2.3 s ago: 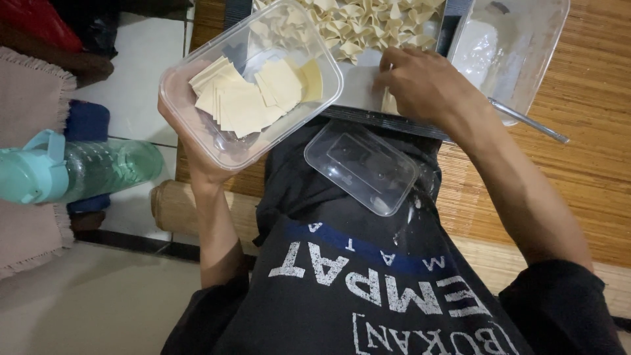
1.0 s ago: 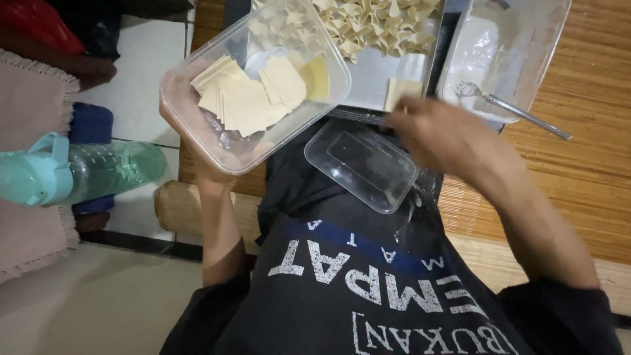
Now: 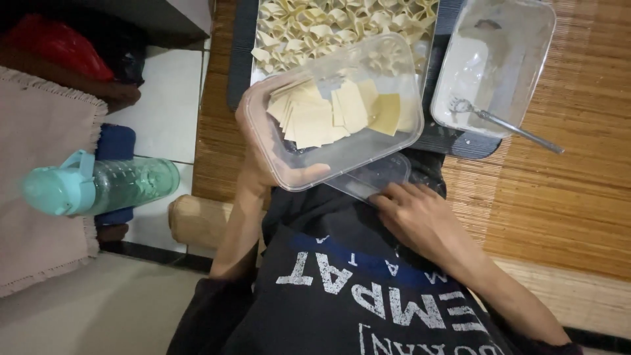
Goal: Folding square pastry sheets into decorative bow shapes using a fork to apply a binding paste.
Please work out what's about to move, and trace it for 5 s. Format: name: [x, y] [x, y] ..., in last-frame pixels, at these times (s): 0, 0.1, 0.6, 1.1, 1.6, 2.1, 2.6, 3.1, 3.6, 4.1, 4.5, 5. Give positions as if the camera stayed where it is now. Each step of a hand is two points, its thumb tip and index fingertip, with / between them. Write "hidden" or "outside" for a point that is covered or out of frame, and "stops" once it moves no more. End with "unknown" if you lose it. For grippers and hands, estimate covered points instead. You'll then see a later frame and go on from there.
clear plastic container of pastry sheets: [333, 111] [337, 112] [328, 90] [413, 110] [428, 114] [424, 113] [415, 117] [420, 125] [412, 119] outside outside outside
clear plastic lid: [373, 177] [373, 179] [388, 173] [419, 109] [434, 114] [459, 133] [445, 147] [440, 142] [408, 117] outside outside outside
left hand: [334, 168]/[296, 80] [339, 172]/[303, 83] [332, 155]/[285, 64] [380, 157]/[356, 58] [380, 160]/[352, 71] [386, 163]/[354, 69] [389, 165]/[355, 71] [385, 174]/[359, 78] [378, 159]/[361, 87] outside outside outside
right hand: [381, 209]/[379, 203] [379, 211]/[378, 199] [450, 185]/[431, 175] [497, 76]/[483, 63] [474, 58]/[471, 38] [432, 169]/[448, 101] [435, 224]/[428, 110] [418, 211]/[427, 107] [387, 197]/[381, 83] outside [481, 21]/outside [463, 16]/outside

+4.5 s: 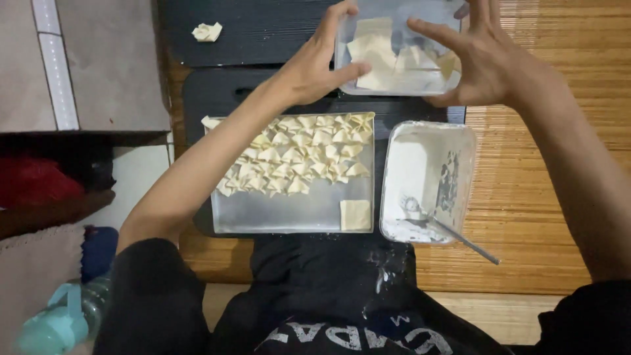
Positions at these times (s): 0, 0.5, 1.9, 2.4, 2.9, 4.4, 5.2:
clear plastic container of pastry sheets: [402, 49] [400, 46] [407, 51] [415, 43] [421, 42] [421, 42] hidden
clear plastic lid: [402, 45] [400, 44] [407, 47] [415, 39] [421, 38] [421, 38] hidden
left hand: [365, 69]/[352, 7] [356, 46]/outside [390, 87]/outside [397, 61]/outside [112, 188]/[76, 170] [263, 221]/[234, 212] [362, 243]/[367, 223]
right hand: [436, 106]/[413, 26] [417, 115]/[411, 17] [413, 98]/[426, 8] [427, 93]/outside [576, 148]/[578, 145] [450, 220]/[457, 223] [473, 258]/[490, 219]

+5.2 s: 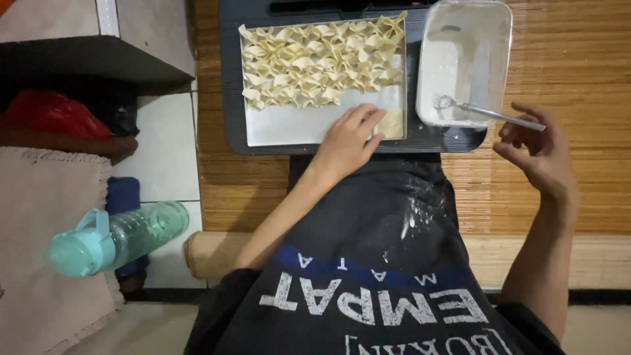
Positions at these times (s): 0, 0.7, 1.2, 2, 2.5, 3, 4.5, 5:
metal fork: [490, 113] [492, 105] [485, 99] [496, 97] [499, 95] [504, 99] [541, 87] [476, 107]
square pastry sheet: [390, 123] [390, 123] [390, 123] [394, 120] [395, 95] [428, 94] [419, 89] [404, 114]
left hand: [379, 135]/[384, 111] [384, 122]/[392, 103] [387, 122]/[387, 110] [386, 118]/[387, 115] [386, 98]/[384, 74] [419, 98]/[430, 79] [411, 98]/[405, 58] [387, 118]/[402, 80]
right hand: [497, 149]/[513, 105] [513, 113]/[520, 103] [507, 104]/[511, 88] [495, 95]/[509, 86] [499, 90]/[497, 89] [506, 93]/[499, 93] [581, 91]/[565, 90] [511, 104]/[505, 104]

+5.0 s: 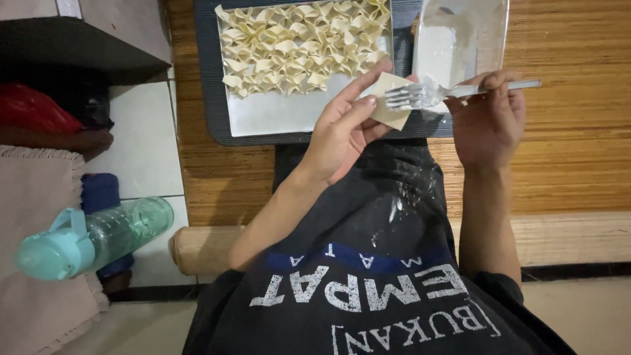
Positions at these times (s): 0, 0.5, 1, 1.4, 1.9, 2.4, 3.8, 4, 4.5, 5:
metal fork: [463, 91] [449, 94] [451, 92] [454, 94] [457, 97] [458, 91] [476, 98] [480, 104] stops
square pastry sheet: [390, 101] [387, 103] [389, 102] [390, 109] [394, 110] [399, 98] [357, 87] [354, 93] [344, 111] [357, 136]
left hand: [373, 104]/[388, 64] [371, 109]/[381, 67] [370, 106]/[380, 66] [379, 87]/[400, 71] [377, 90]/[403, 82] [375, 84]/[398, 70] [350, 125]/[343, 64] [352, 127]/[335, 77] [358, 146]/[317, 101] [360, 143]/[315, 99]
right hand: [498, 87]/[491, 88] [481, 93]/[477, 90] [483, 90]/[479, 86] [487, 90]/[485, 87] [492, 95]/[489, 89] [497, 90]/[493, 87] [509, 119]/[524, 93] [404, 133]/[415, 94] [359, 134]/[365, 121] [364, 146]/[377, 142]

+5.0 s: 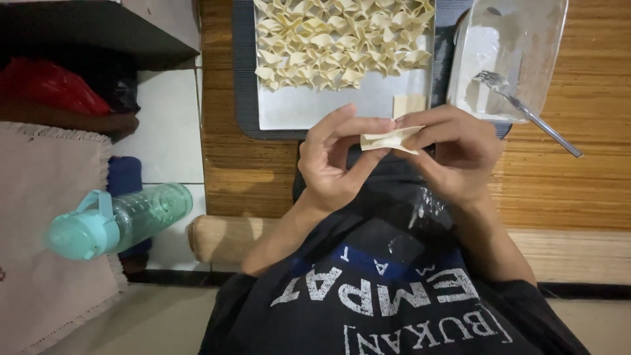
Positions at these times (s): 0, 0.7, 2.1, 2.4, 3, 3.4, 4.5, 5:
square pastry sheet: [390, 140] [393, 147] [406, 162] [406, 162] [424, 137] [414, 115] [407, 107] [403, 137]
left hand: [394, 148]/[353, 100] [398, 156]/[360, 101] [402, 166]/[383, 125] [403, 159]/[385, 122] [403, 173]/[389, 114] [398, 138]/[379, 112] [374, 138]/[357, 88] [389, 138]/[406, 126]
right hand: [397, 151]/[410, 147] [401, 149]/[411, 148] [411, 172]/[420, 158] [402, 171]/[414, 157] [429, 142]/[435, 125] [404, 176]/[422, 126] [419, 126]/[428, 114] [421, 136]/[433, 120]

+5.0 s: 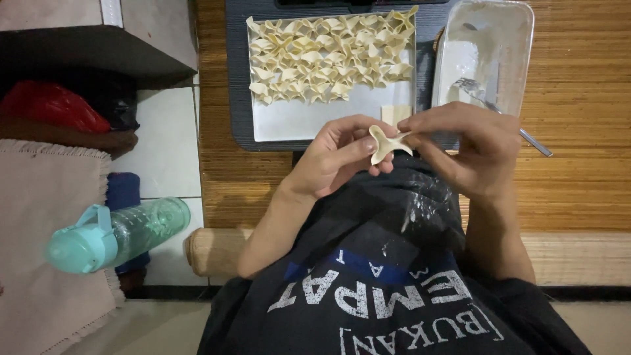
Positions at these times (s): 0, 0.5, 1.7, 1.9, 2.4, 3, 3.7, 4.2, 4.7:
square pastry sheet: [388, 144] [390, 135] [396, 131] [394, 131] [397, 135] [402, 149] [399, 157] [388, 140] [400, 147]
left hand: [374, 144]/[391, 133] [371, 135]/[392, 119] [377, 136]/[384, 122] [377, 130]/[383, 116] [385, 135]/[388, 126] [395, 155]/[392, 137] [396, 160]/[386, 147] [384, 158]/[384, 144] [402, 153]/[377, 134]
right hand: [406, 143]/[416, 127] [407, 140]/[413, 118] [418, 143]/[419, 110] [414, 127]/[416, 114] [400, 151]/[409, 130] [399, 151]/[408, 140] [400, 156]/[403, 147] [395, 142]/[403, 133] [401, 150]/[408, 135]

